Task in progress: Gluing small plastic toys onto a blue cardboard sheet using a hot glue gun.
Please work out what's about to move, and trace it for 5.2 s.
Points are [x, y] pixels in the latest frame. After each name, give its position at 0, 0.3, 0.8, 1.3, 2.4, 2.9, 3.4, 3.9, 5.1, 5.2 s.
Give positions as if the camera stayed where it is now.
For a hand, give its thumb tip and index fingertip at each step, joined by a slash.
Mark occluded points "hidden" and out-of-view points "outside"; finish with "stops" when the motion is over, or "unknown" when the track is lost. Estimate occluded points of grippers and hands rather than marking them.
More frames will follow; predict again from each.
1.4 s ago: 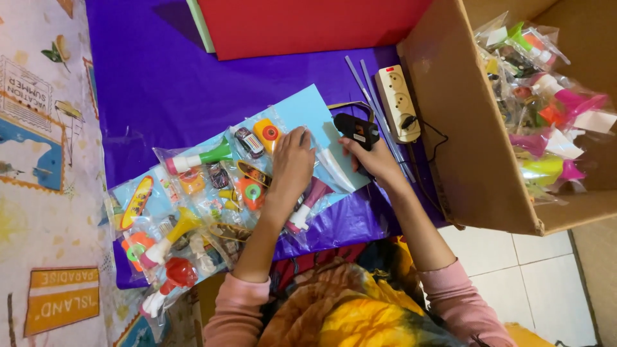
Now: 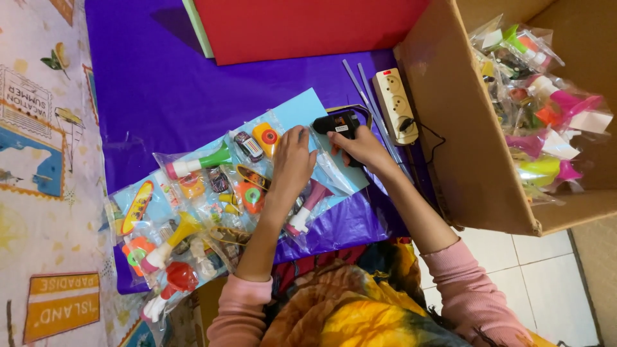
right hand: [329, 136]/[333, 155] [329, 133]/[333, 150] [329, 129]/[333, 146] [330, 128]/[336, 142] [330, 124]/[339, 141] [331, 126]/[341, 142] stops

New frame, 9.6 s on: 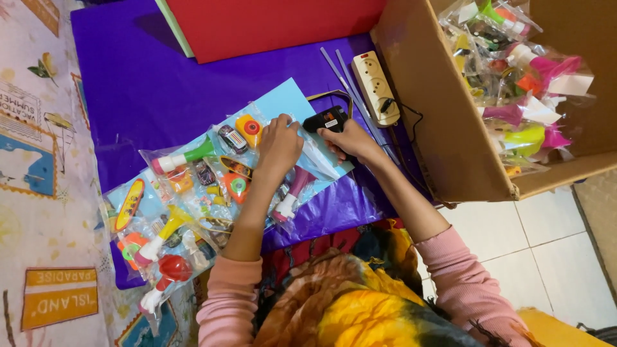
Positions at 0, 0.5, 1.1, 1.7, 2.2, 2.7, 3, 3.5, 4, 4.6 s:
right hand: [320, 133]/[329, 145] [319, 134]/[330, 148] [321, 135]/[331, 148] [321, 136]/[331, 148] [323, 136]/[331, 149] [323, 138]/[333, 151] stops

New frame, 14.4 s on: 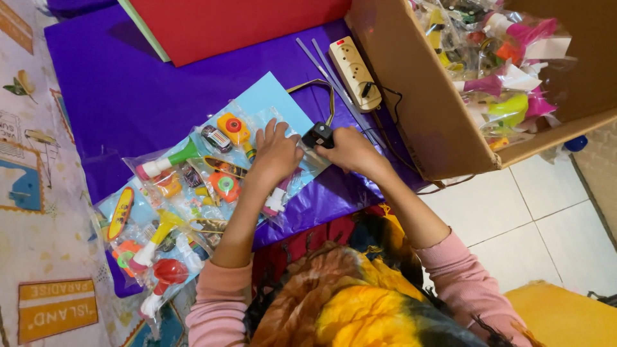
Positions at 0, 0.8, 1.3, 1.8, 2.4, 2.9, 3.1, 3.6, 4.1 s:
black hot glue gun: [319, 137] [344, 131] [344, 138] [333, 141] [333, 147] [313, 145] [304, 147] [313, 145] [312, 148]
left hand: [297, 149]/[297, 139] [300, 153]/[301, 143] [299, 152]/[301, 145] [299, 147]/[297, 135] [297, 144]/[296, 131] [279, 140]/[276, 111] [279, 139]/[275, 112] [267, 141]/[263, 99] [269, 142]/[266, 105]
right hand: [313, 152]/[338, 169] [339, 142]/[346, 141] [344, 146]/[348, 138] [348, 161]/[345, 137] [349, 168]/[344, 144] [320, 168]/[313, 143] [312, 169]/[306, 147] [314, 168]/[313, 148] [314, 167]/[313, 149]

